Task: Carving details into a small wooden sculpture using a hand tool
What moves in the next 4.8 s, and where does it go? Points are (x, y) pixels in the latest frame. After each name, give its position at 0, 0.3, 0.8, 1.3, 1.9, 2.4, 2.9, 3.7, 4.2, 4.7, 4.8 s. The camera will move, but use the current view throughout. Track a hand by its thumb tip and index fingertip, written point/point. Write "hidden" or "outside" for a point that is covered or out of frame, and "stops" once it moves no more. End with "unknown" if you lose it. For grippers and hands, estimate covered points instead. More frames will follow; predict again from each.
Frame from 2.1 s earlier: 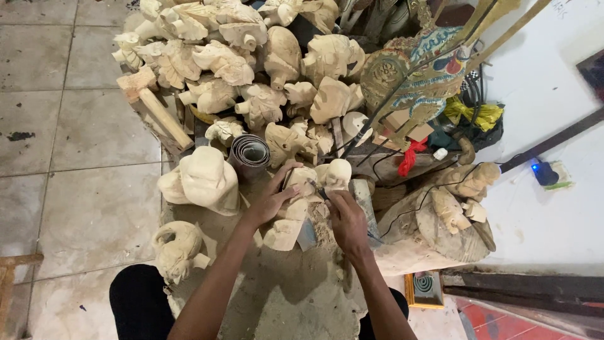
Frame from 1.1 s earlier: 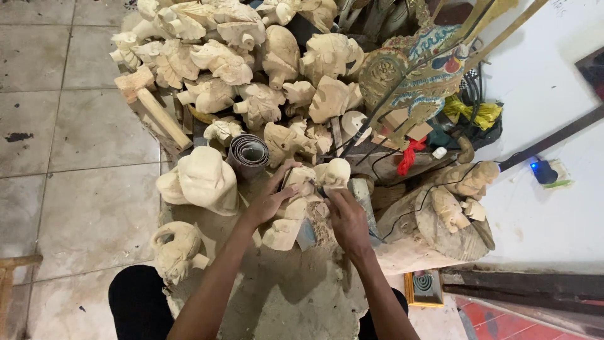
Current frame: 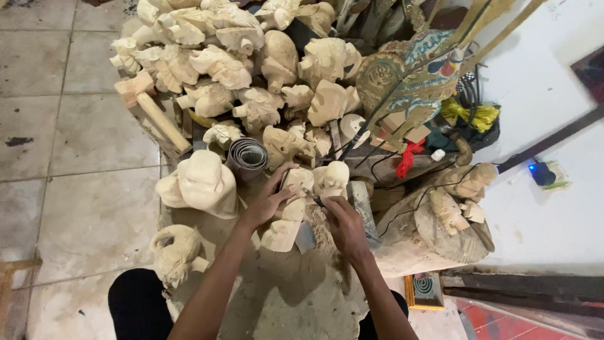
left hand: (293, 186)/(296, 164) (295, 187)/(298, 165) (293, 184)/(296, 160) (290, 182)/(293, 160) (291, 184)/(294, 162) (291, 188)/(292, 161) (304, 200)/(300, 167) (312, 216)/(305, 165) stops
right hand: (323, 205)/(320, 201) (319, 209)/(318, 206) (320, 209)/(319, 204) (316, 208)/(314, 197) (314, 207)/(312, 197) (319, 201)/(318, 193) (323, 195)/(321, 190) (322, 198)/(320, 190) stops

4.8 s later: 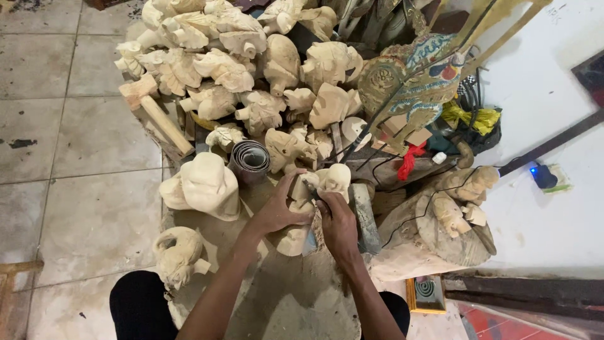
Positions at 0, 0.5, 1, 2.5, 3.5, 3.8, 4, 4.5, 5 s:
left hand: (318, 215)/(307, 168) (318, 217)/(308, 169) (320, 217)/(308, 169) (315, 215)/(295, 161) (311, 217)/(296, 163) (311, 222)/(299, 169) stops

